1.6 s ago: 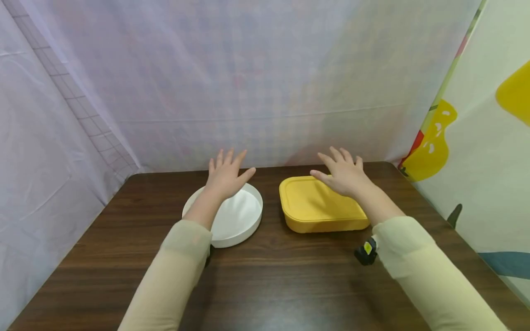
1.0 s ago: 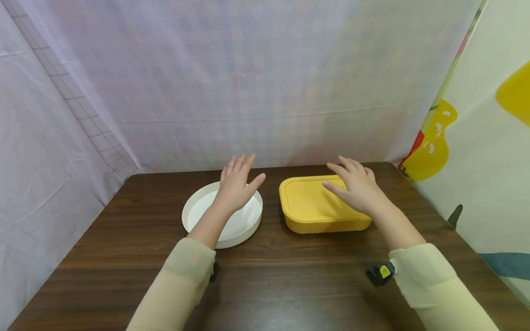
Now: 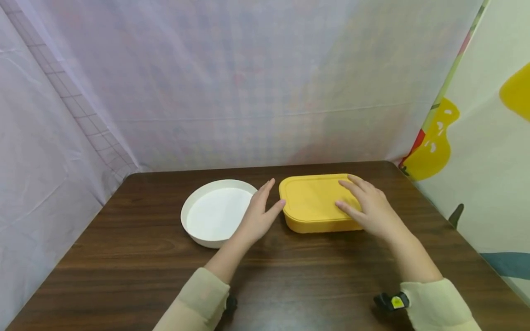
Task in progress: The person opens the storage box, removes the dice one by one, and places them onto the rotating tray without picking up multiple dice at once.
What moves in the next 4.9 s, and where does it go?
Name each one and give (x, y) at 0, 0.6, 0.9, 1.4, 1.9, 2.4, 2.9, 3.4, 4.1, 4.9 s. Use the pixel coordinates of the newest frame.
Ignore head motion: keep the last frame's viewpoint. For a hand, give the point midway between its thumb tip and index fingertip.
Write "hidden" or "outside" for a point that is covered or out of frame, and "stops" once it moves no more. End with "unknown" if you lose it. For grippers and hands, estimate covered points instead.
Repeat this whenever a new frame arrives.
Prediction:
left hand: (287, 187) (293, 201) (294, 206) stops
right hand: (343, 192) (340, 205) (339, 210) (341, 213) (341, 213) (341, 213) (342, 212) (342, 211) (341, 207) (336, 204)

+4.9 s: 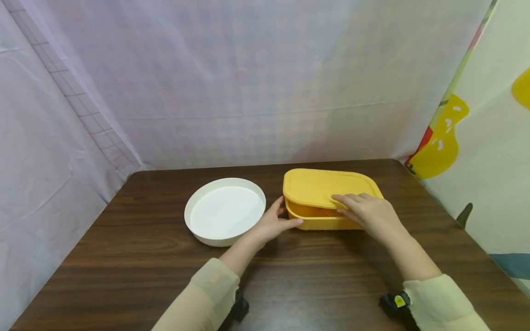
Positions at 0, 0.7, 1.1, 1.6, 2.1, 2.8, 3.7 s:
yellow box lid: (332, 189) (331, 188) (333, 188) (333, 184) (336, 175) (343, 161) (368, 155)
right hand: (341, 204) (341, 207) (342, 208) (343, 203) (349, 194) (363, 183) (392, 166)

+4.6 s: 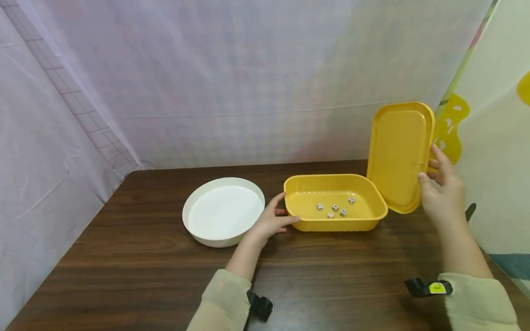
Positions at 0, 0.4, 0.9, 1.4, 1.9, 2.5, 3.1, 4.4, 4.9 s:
yellow box lid: (400, 158) (400, 167) (405, 173) (412, 182) (418, 192) (420, 201) (417, 207) (408, 208) (408, 210)
right hand: (428, 160) (435, 163) (441, 167) (450, 172) (454, 180) (457, 189) (447, 197) (420, 211) (419, 214)

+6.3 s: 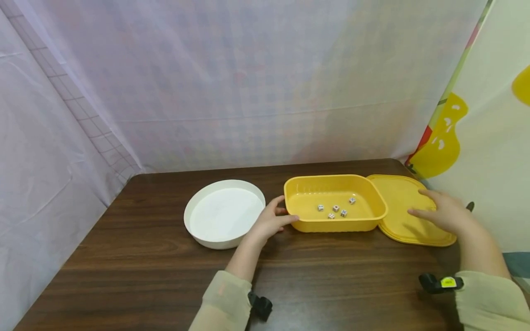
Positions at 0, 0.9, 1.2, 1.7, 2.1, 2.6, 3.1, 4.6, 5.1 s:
left hand: (298, 204) (294, 197) (290, 193) (284, 187) (277, 183) (250, 176) (227, 177) (194, 195) (195, 199)
right hand: (418, 199) (407, 186) (404, 184) (396, 181) (384, 183) (370, 187) (361, 193) (348, 202) (346, 203)

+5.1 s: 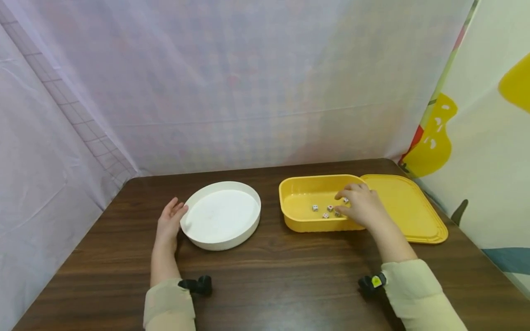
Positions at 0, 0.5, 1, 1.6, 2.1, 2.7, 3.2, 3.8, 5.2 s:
small white die: (330, 208) (330, 208) (330, 208) (330, 208) (330, 207) (330, 207) (329, 205) (327, 199) (295, 200)
right hand: (340, 202) (336, 200) (334, 202) (335, 204) (335, 207) (335, 207) (335, 205) (333, 199) (302, 200)

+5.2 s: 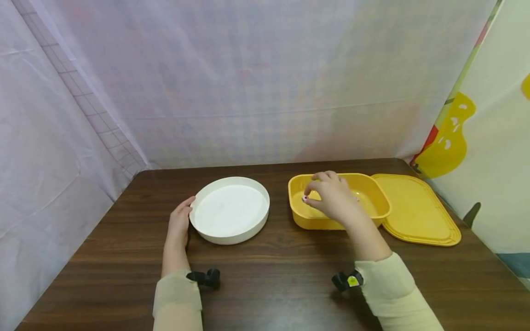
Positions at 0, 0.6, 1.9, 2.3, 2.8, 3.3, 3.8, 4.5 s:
small white die: (305, 198) (287, 204) (251, 216) (247, 218) (248, 226) stops
right hand: (311, 198) (294, 203) (259, 215) (255, 218) (255, 219) (256, 214) (261, 212) (276, 207)

